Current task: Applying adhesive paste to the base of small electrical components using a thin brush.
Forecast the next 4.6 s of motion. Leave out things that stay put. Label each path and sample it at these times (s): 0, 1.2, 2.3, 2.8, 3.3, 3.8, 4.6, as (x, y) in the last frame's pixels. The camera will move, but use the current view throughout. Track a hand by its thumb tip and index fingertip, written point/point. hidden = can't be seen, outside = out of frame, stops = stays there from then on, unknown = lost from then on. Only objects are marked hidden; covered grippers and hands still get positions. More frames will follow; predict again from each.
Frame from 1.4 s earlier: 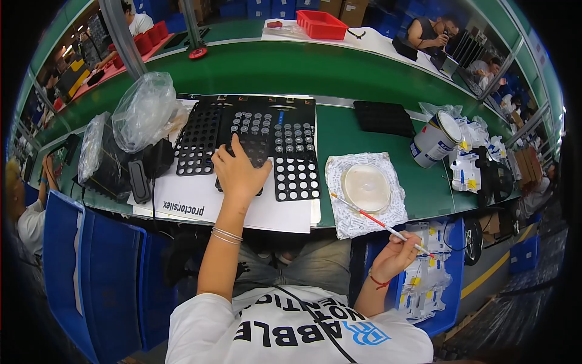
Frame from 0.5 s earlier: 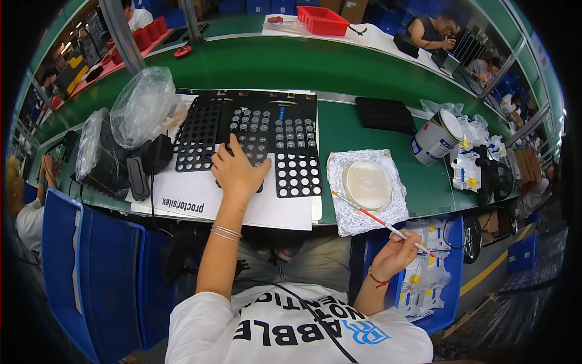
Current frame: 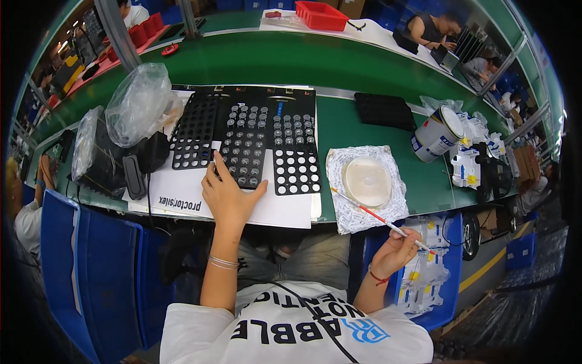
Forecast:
thin red and white brush: (381, 220) (382, 220) (395, 220) (405, 220) (407, 224) (407, 225) (386, 232)
small round black component: (278, 141) (278, 141) hidden (298, 198) (296, 207) stops
left hand: (261, 183)/(216, 153) (273, 182)/(238, 148) (280, 146)/(271, 139) (296, 205)/(294, 193) (292, 214)/(291, 200) (298, 219)/(291, 206) (292, 217)/(292, 210)
right hand: (416, 235)/(408, 233) (417, 234)/(411, 231) (428, 238)/(420, 235) (432, 238)/(424, 235) (425, 235)/(418, 232) (434, 237)/(424, 234) (434, 241)/(419, 240)

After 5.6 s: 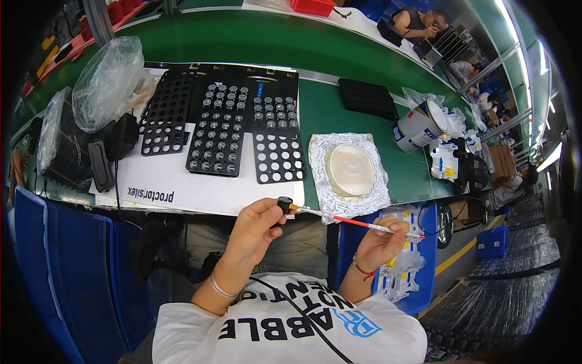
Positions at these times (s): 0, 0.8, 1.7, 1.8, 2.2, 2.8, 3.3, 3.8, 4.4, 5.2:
thin red and white brush: (357, 223) (358, 223) (371, 217) (372, 217) (374, 216) (380, 216) (394, 216) (390, 215) (360, 225) (372, 220)
small round black component: (285, 205) (284, 206) (238, 115) stops
small round black component: (271, 124) (271, 124) (271, 124) (271, 124) (271, 124) (276, 141) (280, 160) (277, 192) (288, 209) (269, 184)
left hand: (276, 207)/(282, 205) (275, 212)/(280, 203) (235, 121)/(228, 113) (234, 121)/(227, 113) (232, 123)/(226, 114) (269, 130)/(261, 122) (278, 166)/(278, 153) (277, 202)/(276, 186) (284, 218)/(283, 208) (266, 194)/(267, 178)
right hand: (406, 230)/(392, 229) (405, 228)/(392, 229) (413, 229)/(401, 228) (414, 229)/(402, 228) (412, 230)/(404, 226) (417, 232)/(407, 229) (414, 228)/(405, 226) (423, 230)/(412, 228) (409, 228)/(394, 230) (414, 229)/(401, 229)

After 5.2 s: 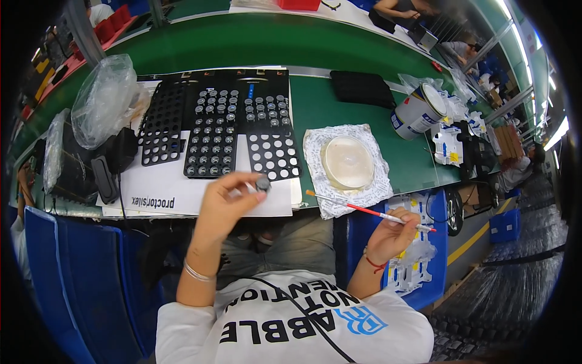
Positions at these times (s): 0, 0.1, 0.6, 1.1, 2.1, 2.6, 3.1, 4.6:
thin red and white brush: (372, 212) (373, 210) (374, 208) (375, 207) (374, 207) (385, 206) (391, 207) (364, 210)
small round black component: (263, 184) (236, 150) (218, 119) stops
small round black component: (274, 122) (274, 122) (274, 122) (274, 122) (274, 122) (273, 141) (272, 167) (267, 193)
left hand: (261, 193)/(260, 178) (236, 162)/(231, 148) (216, 126)/(211, 119) (211, 126)/(208, 122) (241, 134)/(236, 127) (275, 129)/(264, 123) (267, 173)/(265, 161) (265, 203)/(265, 188)

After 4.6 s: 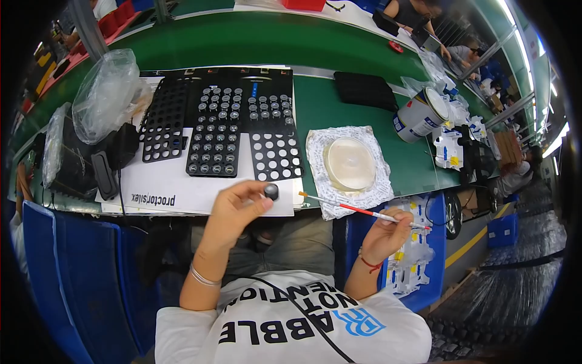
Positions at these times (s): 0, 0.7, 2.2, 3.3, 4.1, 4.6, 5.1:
thin red and white brush: (366, 212) (371, 208) (388, 206) (367, 206) (401, 214) (385, 211) (363, 220)
small round black component: (271, 192) (211, 117) stops
small round black component: (288, 120) (288, 120) (288, 121) (270, 190) (268, 191) (271, 191) (281, 202)
left hand: (269, 202)/(268, 187) (208, 123)/(204, 116) (289, 127)/(281, 122) (275, 200)/(261, 189) (265, 197)/(255, 192) (274, 202)/(264, 189) (280, 213)/(273, 202)
right hand: (411, 217)/(398, 219) (411, 217)/(400, 216) (420, 221)/(412, 218) (413, 215)/(403, 214) (421, 228)/(412, 224) (428, 223)/(414, 222) (419, 222)/(403, 224)

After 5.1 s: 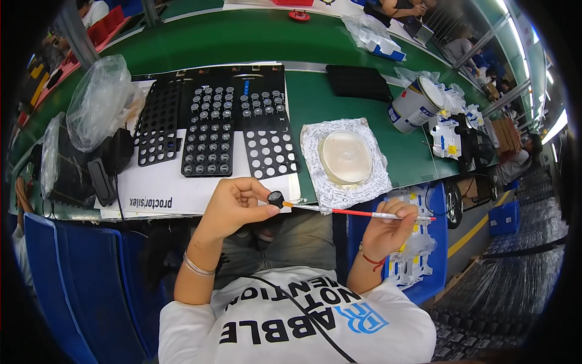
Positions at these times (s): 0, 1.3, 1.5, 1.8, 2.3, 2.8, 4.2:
thin red and white brush: (360, 213) (358, 215) (359, 212) (368, 204) (375, 201) (377, 197) (381, 197)
small round black component: (276, 199) (278, 207) (279, 207) (245, 173) (191, 117) stops
left hand: (275, 210)/(268, 200) (273, 216)/(274, 202) (274, 217)/(277, 203) (241, 183)/(238, 168) (193, 123)/(183, 119) (187, 123)/(182, 119) (246, 115)/(240, 108)

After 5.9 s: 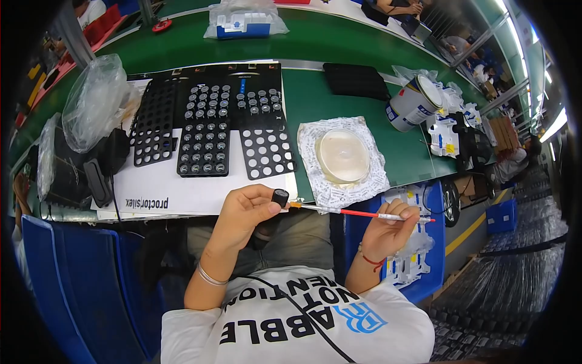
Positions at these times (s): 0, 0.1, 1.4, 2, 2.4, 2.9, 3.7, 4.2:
thin red and white brush: (362, 214) (362, 214) (359, 211) (366, 203) (367, 200) (368, 201) (370, 199) (378, 199)
small round black component: (280, 197) (280, 198) (280, 200) (225, 126) (220, 122) (223, 121) (223, 121) hidden
left hand: (277, 209)/(280, 197) (276, 209)/(280, 200) (276, 204)/(274, 205) (227, 136)/(217, 128) (218, 130)/(210, 123) (214, 128)/(211, 125) (213, 126)/(211, 125) (255, 114)/(244, 108)
right hand: (420, 215)/(405, 218) (420, 216)/(404, 219) (412, 213)/(396, 215) (411, 209)/(399, 210) (411, 208)/(398, 208) (411, 208)/(399, 208) (412, 208)/(400, 207) (418, 210)/(406, 209)

